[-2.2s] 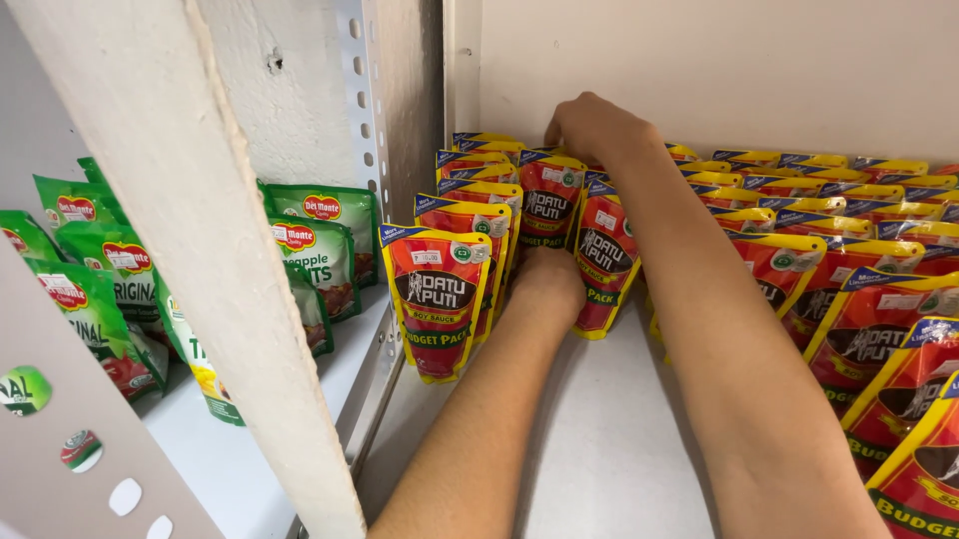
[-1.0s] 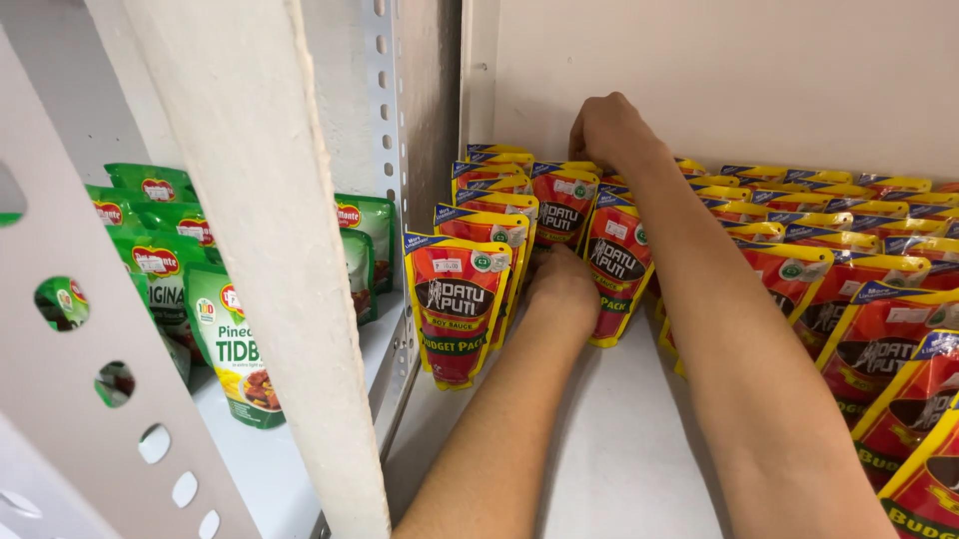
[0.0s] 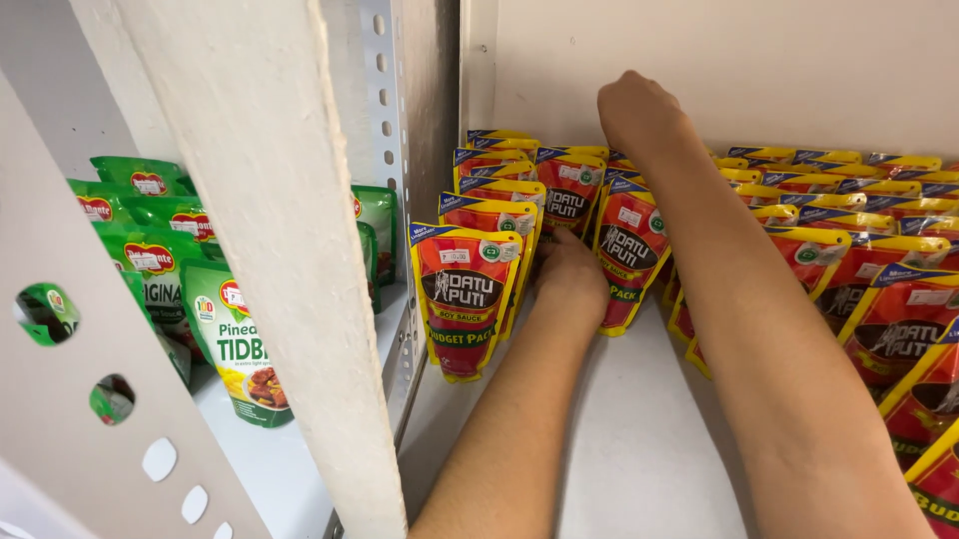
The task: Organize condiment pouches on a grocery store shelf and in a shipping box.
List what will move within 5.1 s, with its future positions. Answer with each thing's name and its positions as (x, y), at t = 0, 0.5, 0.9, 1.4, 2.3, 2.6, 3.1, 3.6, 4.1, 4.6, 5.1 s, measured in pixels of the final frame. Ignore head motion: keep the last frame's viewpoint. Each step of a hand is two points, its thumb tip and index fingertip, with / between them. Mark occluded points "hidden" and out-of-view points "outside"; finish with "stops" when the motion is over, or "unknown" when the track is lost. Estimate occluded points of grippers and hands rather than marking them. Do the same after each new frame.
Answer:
red and yellow soy sauce pouch with blue corner: hidden hidden hidden (575, 157) (563, 157) (581, 152) (555, 147) (568, 147) stops
left hand: (587, 277)/(556, 235) (592, 268)/(541, 219) (578, 259)/(529, 203) (583, 243)/(536, 212) (593, 261)/(541, 220) (591, 256)/(536, 221) (586, 254)/(534, 220) (583, 258)/(534, 229) (588, 265)/(585, 267) (587, 265)/(585, 265) (582, 263)/(579, 262)
right hand: (628, 125)/(622, 118) (565, 142)/(564, 142) (583, 154)/(561, 140) (569, 141)/(566, 139) (578, 144)/(566, 136) (580, 139)/(586, 135) (590, 150)/(562, 136) (595, 143)/(586, 131) (596, 157)/(580, 149) (599, 155)/(584, 143) (638, 204)/(664, 180)

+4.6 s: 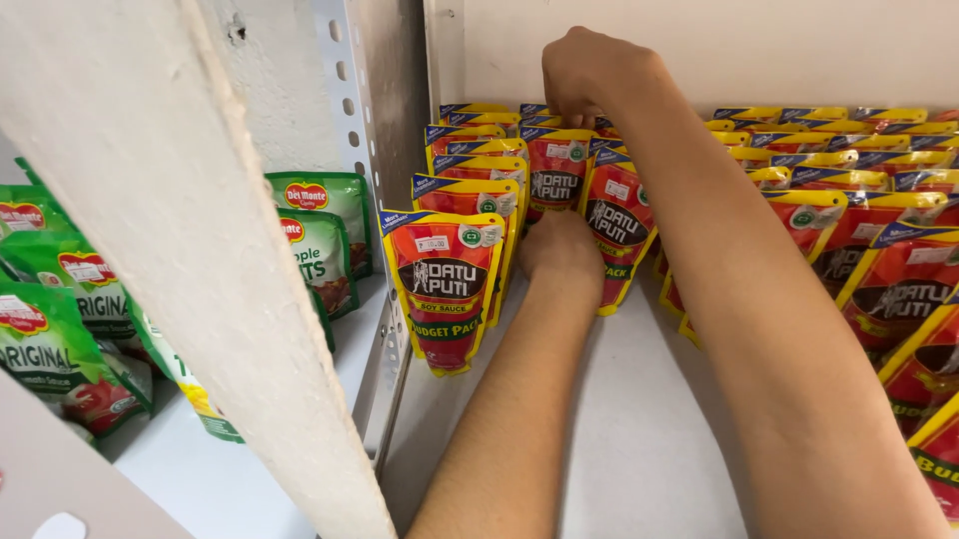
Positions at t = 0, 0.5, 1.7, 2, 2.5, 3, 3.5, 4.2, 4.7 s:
red and yellow Datu Puti soy sauce pouch: (617, 231) (617, 231) (570, 218) (566, 229) stops
red and yellow Datu Puti soy sauce pouch: hidden hidden (641, 199) (641, 199) (641, 199) (641, 199) (641, 199) (641, 199) (620, 191)
left hand: (572, 239)/(570, 239) (567, 238)/(564, 237) (614, 311)/(591, 293) (594, 307)/(587, 297) (591, 310)/(589, 299) (604, 312)/(597, 300) (598, 305)/(602, 245) (597, 312)/(595, 299) (624, 326)/(603, 309)
right hand: (578, 121)/(563, 110) (623, 172)/(649, 145) (581, 180)/(577, 143) (559, 156)/(577, 150) (610, 156)/(598, 140) (597, 149)/(585, 134) (629, 158)/(611, 140) (631, 155)/(605, 131) (634, 113)/(632, 111)

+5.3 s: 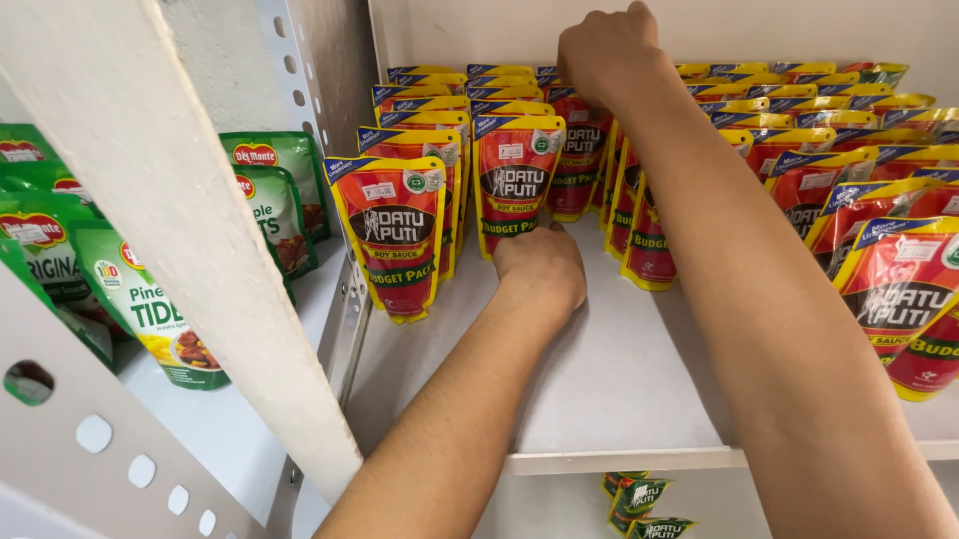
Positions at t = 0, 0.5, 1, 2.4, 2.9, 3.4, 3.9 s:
red and yellow Datu Puti soy sauce pouch: (515, 186) (517, 185) (516, 183) (507, 163) (511, 167) (511, 165) (524, 166)
red and yellow Datu Puti soy sauce pouch: (578, 153) (575, 152) (574, 150) (579, 169) (585, 167) (581, 165) (598, 157)
left hand: (558, 277)/(554, 259) (559, 278)/(553, 257) (578, 276)/(558, 264) (566, 267)/(534, 193) (561, 248)/(553, 231) (571, 253)/(551, 222) (648, 212)/(627, 208)
right hand: (588, 76)/(571, 76) (579, 103)/(557, 75) (524, 81)/(559, 76) (614, 130)/(608, 100) (612, 134)/(600, 97) (603, 128)/(589, 85) (781, 171)/(819, 106)

